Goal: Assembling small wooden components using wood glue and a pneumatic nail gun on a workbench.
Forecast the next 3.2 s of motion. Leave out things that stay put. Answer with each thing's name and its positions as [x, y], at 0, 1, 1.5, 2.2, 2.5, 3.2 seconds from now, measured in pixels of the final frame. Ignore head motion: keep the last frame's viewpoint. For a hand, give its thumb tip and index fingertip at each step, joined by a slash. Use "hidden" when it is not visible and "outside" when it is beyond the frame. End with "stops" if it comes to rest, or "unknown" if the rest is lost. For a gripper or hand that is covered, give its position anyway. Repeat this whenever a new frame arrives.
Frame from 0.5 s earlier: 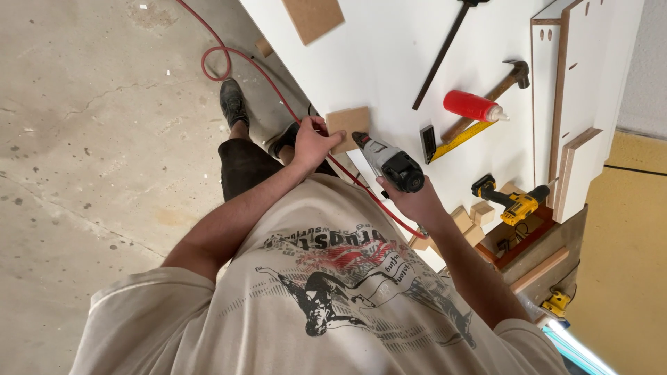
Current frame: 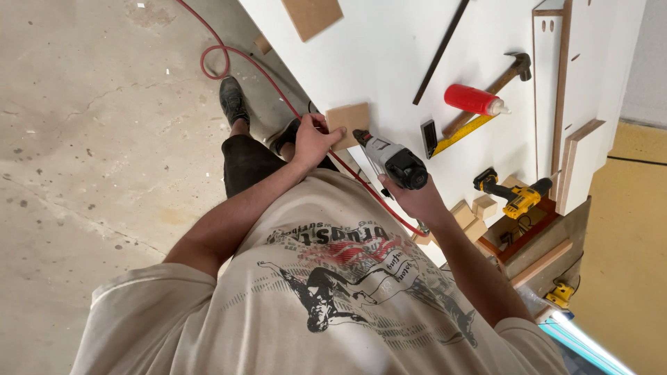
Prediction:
pneumatic nail gun: [391, 162] [379, 164] [381, 163] [451, 191] [463, 180] [485, 189]
square MDF plate with wooden block: [349, 125] [348, 124] [349, 125] [365, 129] [451, 147] [529, 189]
left hand: [342, 134]/[322, 123] [342, 142]/[324, 127] [342, 142]/[323, 127] [371, 139]/[344, 119] [437, 164]/[442, 120] [509, 170]/[532, 190]
right hand: [375, 177]/[387, 176] [369, 178]/[380, 186] [364, 171]/[375, 171] [436, 195]/[442, 196] [442, 180]/[453, 186] [469, 180]/[478, 182]

